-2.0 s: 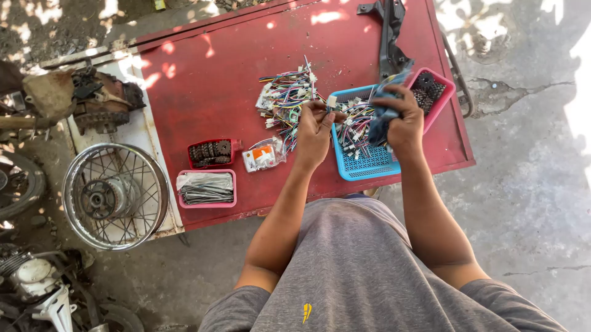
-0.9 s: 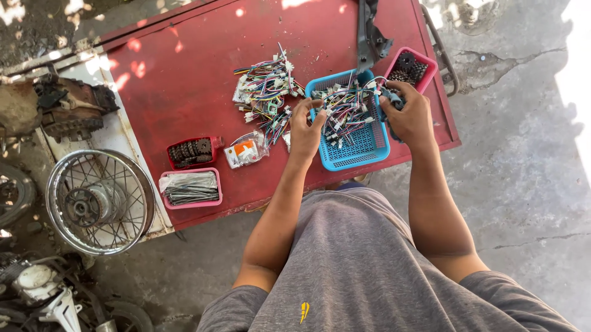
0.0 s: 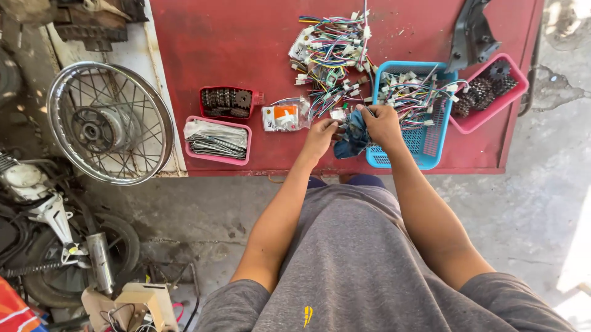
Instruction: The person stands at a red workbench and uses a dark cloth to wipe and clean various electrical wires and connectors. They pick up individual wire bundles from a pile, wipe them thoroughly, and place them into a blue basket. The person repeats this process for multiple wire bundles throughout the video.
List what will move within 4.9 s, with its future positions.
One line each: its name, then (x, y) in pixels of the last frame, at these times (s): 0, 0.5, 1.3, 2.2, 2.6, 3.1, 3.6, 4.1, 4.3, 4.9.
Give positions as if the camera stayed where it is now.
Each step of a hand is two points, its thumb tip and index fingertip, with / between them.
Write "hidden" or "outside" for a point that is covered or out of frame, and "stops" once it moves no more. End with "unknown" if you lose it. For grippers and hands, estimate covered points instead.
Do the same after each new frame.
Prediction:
dark blue-grey cloth: (352, 136) (338, 138) (337, 139) (343, 114) (334, 99) (338, 108) (342, 116) (366, 90) (385, 86) (350, 112)
multicolored wire bunch with white connectors: hidden hidden (334, 106) (343, 90) (348, 75) (340, 70) (343, 52) (318, 39) (312, 38) (330, 44)
left hand: (335, 123)/(342, 122) (329, 115)/(323, 112) (327, 112)/(328, 112) (332, 101)/(330, 99) (314, 84)/(317, 72) (332, 69)/(333, 61) (315, 26)/(325, 25) (313, 7)/(319, 10) (301, 5)/(308, 8) (339, 26)/(347, 34)
right hand: (362, 110)/(361, 121) (338, 120)/(341, 108) (331, 123)/(332, 109) (350, 87)/(348, 92) (341, 77)/(341, 76) (335, 84)/(331, 81) (343, 79)/(334, 82) (375, 30)/(366, 40) (393, 29)/(387, 28) (340, 58)/(342, 55)

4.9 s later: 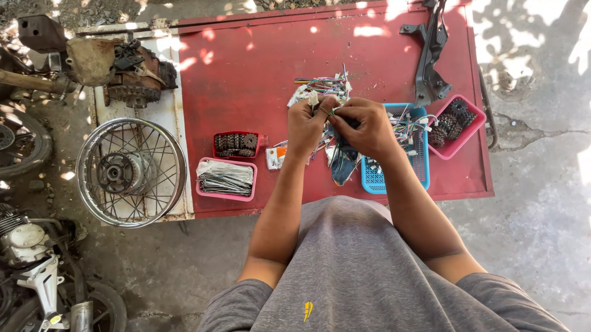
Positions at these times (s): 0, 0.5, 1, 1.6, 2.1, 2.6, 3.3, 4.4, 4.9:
dark blue-grey cloth: (344, 153) (345, 153) (338, 151) (332, 149) (330, 148) (343, 132) (347, 139) (322, 168) (326, 169)
multicolored wire bunch with white connectors: (326, 111) (320, 109) (309, 106) (311, 104) (324, 96) (338, 93) (335, 100) (298, 114) (300, 117)
left hand: (331, 100)/(336, 105) (323, 94)/(330, 102) (298, 82)/(309, 94) (302, 83)/(308, 82) (326, 101)/(325, 97) (331, 106)/(339, 117) (327, 98)/(331, 120) (298, 87)/(296, 116) (297, 87)/(296, 117)
right hand: (333, 118)/(335, 118) (328, 118)/(328, 114) (321, 122)/(324, 121) (323, 123)/(321, 122) (330, 115)/(327, 114) (338, 99)/(334, 96) (363, 88)/(350, 104) (303, 129)/(307, 145) (311, 130)/(315, 149)

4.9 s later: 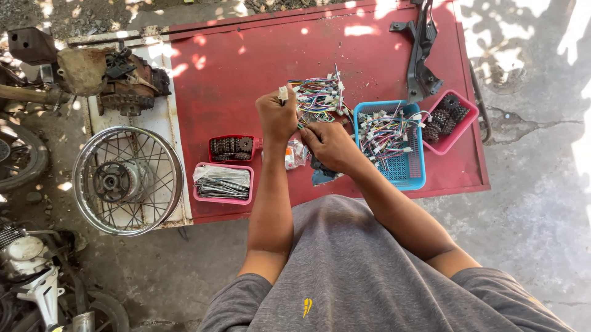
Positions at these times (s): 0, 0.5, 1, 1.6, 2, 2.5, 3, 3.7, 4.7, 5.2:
dark blue-grey cloth: (322, 168) (330, 172) (334, 148) (337, 152) (337, 154) (338, 154) (340, 151) (371, 117) (345, 142) (349, 138)
multicolored wire bunch with white connectors: (295, 116) (310, 119) (325, 101) (330, 102) (330, 104) (331, 107) (336, 107) (329, 104) (328, 104) (323, 111)
left hand: (291, 87)/(291, 116) (306, 93)/(312, 115) (327, 87)/(336, 100) (331, 88)/(343, 101) (326, 92)/(337, 104) (328, 97)/(334, 105) (325, 86)/(341, 94) (327, 94)/(337, 107) (336, 98)/(341, 115) (346, 107)/(346, 113)
right hand: (306, 129)/(311, 148) (318, 130)/(322, 150) (332, 105)/(334, 122) (335, 110)/(336, 126) (335, 114)/(334, 128) (335, 117)/(337, 130) (345, 108)/(331, 116) (328, 121)/(339, 126) (351, 110)/(349, 91) (339, 119)/(351, 114)

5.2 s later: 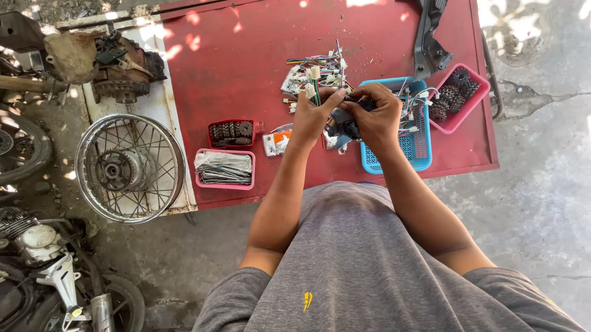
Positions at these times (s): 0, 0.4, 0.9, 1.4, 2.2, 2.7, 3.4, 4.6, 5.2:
dark blue-grey cloth: (346, 124) (347, 128) (340, 130) (317, 141) (365, 101) (340, 96) (354, 93) (351, 102) (397, 74)
multicolored wire bunch with white connectors: (318, 96) (308, 97) (312, 103) (282, 117) (309, 102) (319, 98) (312, 94) (319, 93) (306, 87)
left hand: (342, 91)/(343, 97) (307, 78)/(322, 77) (331, 97)/(333, 97) (295, 111)/(298, 113) (317, 100)/(327, 104) (331, 96)/(337, 117) (311, 82)/(324, 99) (344, 99)/(341, 97) (314, 78)/(308, 65)
right hand: (336, 104)/(348, 98) (343, 99)/(341, 97) (331, 108)/(337, 91) (300, 124)/(303, 113) (384, 73)/(373, 76) (343, 90)/(341, 99) (357, 88)/(355, 97) (349, 90)/(347, 100) (416, 64)/(419, 53)

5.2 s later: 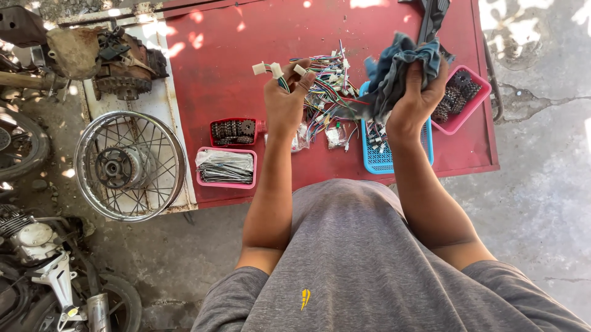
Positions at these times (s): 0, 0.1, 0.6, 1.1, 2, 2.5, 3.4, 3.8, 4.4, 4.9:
dark blue-grey cloth: (397, 74) (396, 70) (341, 104) (342, 102) (361, 96) (342, 94) (332, 95) (338, 93) (334, 109) (337, 127)
multicolored wire bunch with white connectors: (306, 86) (305, 86) (321, 94) (319, 91) (307, 90) (318, 92) (306, 92) (308, 89) (310, 90) (314, 91)
left hand: (314, 76)/(308, 64) (317, 80)/(310, 62) (337, 89)/(335, 89) (334, 85)/(336, 94) (301, 71)/(317, 71) (331, 79)/(329, 99) (320, 81)/(325, 91) (322, 79)/(324, 86) (321, 79)/(320, 96) (314, 77)/(315, 95)
right hand: (416, 63)/(420, 52) (403, 66)/(417, 47) (341, 103)/(341, 100) (341, 102)/(345, 104) (364, 87)/(359, 76) (335, 101)/(339, 100) (328, 107)/(341, 102) (330, 94)/(337, 79) (327, 100)/(329, 92) (327, 103)/(331, 102)

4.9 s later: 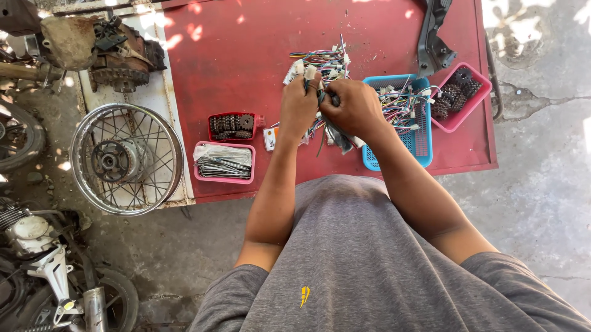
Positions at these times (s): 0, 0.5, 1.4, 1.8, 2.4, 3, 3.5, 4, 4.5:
dark blue-grey cloth: (338, 124) (339, 143) (342, 125) (347, 126) (348, 129) (352, 132) (353, 115) (375, 147) (354, 111)
multicolored wire bunch with white connectors: (315, 88) (295, 99) (327, 104) (331, 107) (332, 107) (337, 106) (343, 102) (315, 103) (325, 105)
left hand: (315, 73)/(316, 92) (274, 66)/(293, 81) (322, 75)/(336, 94) (329, 75)/(340, 95) (332, 78)/(345, 100) (339, 87)/(342, 105) (345, 91)/(341, 107) (284, 83)/(302, 95) (320, 85)/(333, 87)
right hand: (328, 100)/(332, 99) (327, 130)/(324, 130) (338, 101)/(336, 99) (340, 102)/(334, 100) (340, 109)/(336, 110) (340, 113)/(342, 116) (345, 113)/(356, 113) (363, 131)/(369, 137) (349, 97)/(346, 96)

